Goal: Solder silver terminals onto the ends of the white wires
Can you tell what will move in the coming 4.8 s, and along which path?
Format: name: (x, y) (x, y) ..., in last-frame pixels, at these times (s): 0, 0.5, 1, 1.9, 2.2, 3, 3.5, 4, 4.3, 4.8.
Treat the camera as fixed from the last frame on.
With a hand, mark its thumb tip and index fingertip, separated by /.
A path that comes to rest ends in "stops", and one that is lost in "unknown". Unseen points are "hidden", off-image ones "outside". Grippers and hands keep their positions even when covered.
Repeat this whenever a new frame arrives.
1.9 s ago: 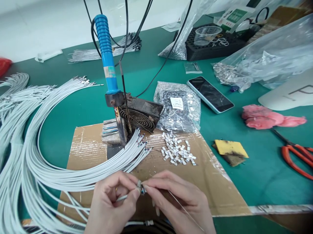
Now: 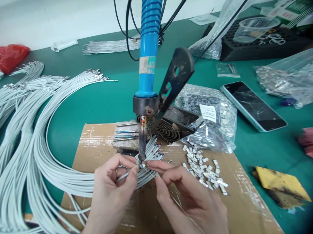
white wire: (123, 176) (123, 171) stops
thin solder wire: (177, 205) (180, 199) (180, 198) (180, 199) stops
left hand: (139, 168)/(136, 174) (141, 164)/(137, 170) (141, 161)/(136, 167) (139, 160)/(136, 167) (140, 161)/(137, 168) (137, 160)/(135, 167) (138, 160)/(136, 167) (139, 161)/(136, 168) stops
right hand: (156, 175)/(159, 191) (157, 172)/(160, 187) (156, 170)/(159, 185) (157, 170)/(158, 187) (156, 172)/(158, 186) (154, 171)/(156, 186) (154, 172)/(156, 183) (155, 172)/(157, 184) (154, 172)/(155, 183) (153, 171)/(155, 182)

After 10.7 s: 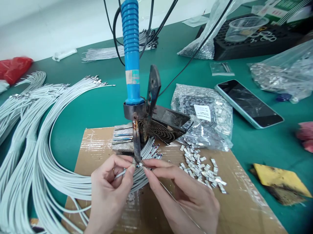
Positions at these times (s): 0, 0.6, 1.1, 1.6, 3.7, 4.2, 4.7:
thin solder wire: (175, 200) (174, 200) (173, 202) (173, 201) outside (194, 200) (184, 201)
yellow sponge: (279, 179) (279, 179) (279, 179) (279, 179) (273, 173) (140, 170) (139, 170)
right hand: (147, 171)/(147, 178) (148, 170)/(145, 177) (148, 170)/(145, 177) (148, 169)/(144, 175) (291, 173)/outside (150, 165)/(159, 171) (152, 170)/(155, 177)

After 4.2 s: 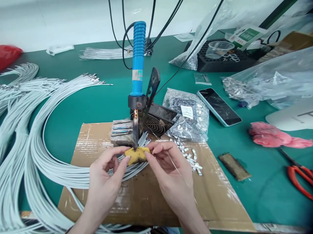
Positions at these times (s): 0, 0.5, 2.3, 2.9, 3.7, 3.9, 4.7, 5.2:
white wire: hidden hidden hidden (134, 212) (143, 199) (142, 201) (129, 207) (144, 194)
thin solder wire: (179, 173) (172, 176) hidden (177, 201) (177, 204) (177, 206) (181, 212) (170, 213)
yellow sponge: (137, 155) (137, 156) (248, 164) stops
left hand: (126, 156)/(128, 148) (127, 156)/(127, 153) (162, 209)/(157, 219) (153, 200)/(145, 208) (153, 194)/(139, 205) (155, 197)/(138, 205) (147, 195)/(140, 210) (152, 188)/(144, 194)
right hand: (146, 151)/(153, 155) (147, 156)/(150, 160) (205, 178)/(192, 184) (148, 192)/(152, 205) (148, 192)/(144, 194) (147, 196)/(141, 198) (151, 199)/(146, 211) (147, 194)/(144, 196)

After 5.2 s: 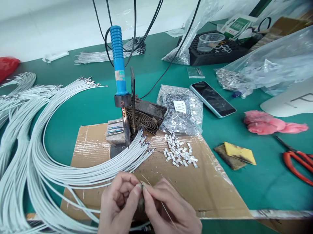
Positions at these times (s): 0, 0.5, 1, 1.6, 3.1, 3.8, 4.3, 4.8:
white wire: (138, 189) (126, 199) (124, 190) (121, 191) (124, 192) (121, 180) (118, 169) (117, 166)
thin solder wire: (163, 205) (164, 195) (209, 182) (205, 183) (180, 196) (159, 175) (156, 178) (157, 175)
small silver terminal: hidden hidden (166, 152) (171, 150) (142, 181) (142, 171) (134, 159) (134, 156)
left hand: (144, 182)/(139, 189) (149, 193)/(139, 196) (140, 183)/(134, 186) (140, 181)/(134, 183) (144, 189)/(137, 192) (140, 176)/(134, 179) (131, 163)/(128, 167) (132, 159)/(128, 164)
right hand: (143, 189)/(138, 190) (145, 181)/(151, 200) (170, 147)/(170, 154) (172, 153)/(170, 153) (143, 179)/(142, 185) (163, 168)/(159, 175) (147, 166)/(149, 178) (147, 164)/(150, 175)

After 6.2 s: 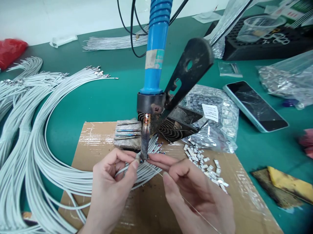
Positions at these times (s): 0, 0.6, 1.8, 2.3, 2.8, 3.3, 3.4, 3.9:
right hand: (162, 171)/(166, 188) (162, 171)/(166, 189) (160, 170)/(163, 187) (160, 171)/(162, 187) stops

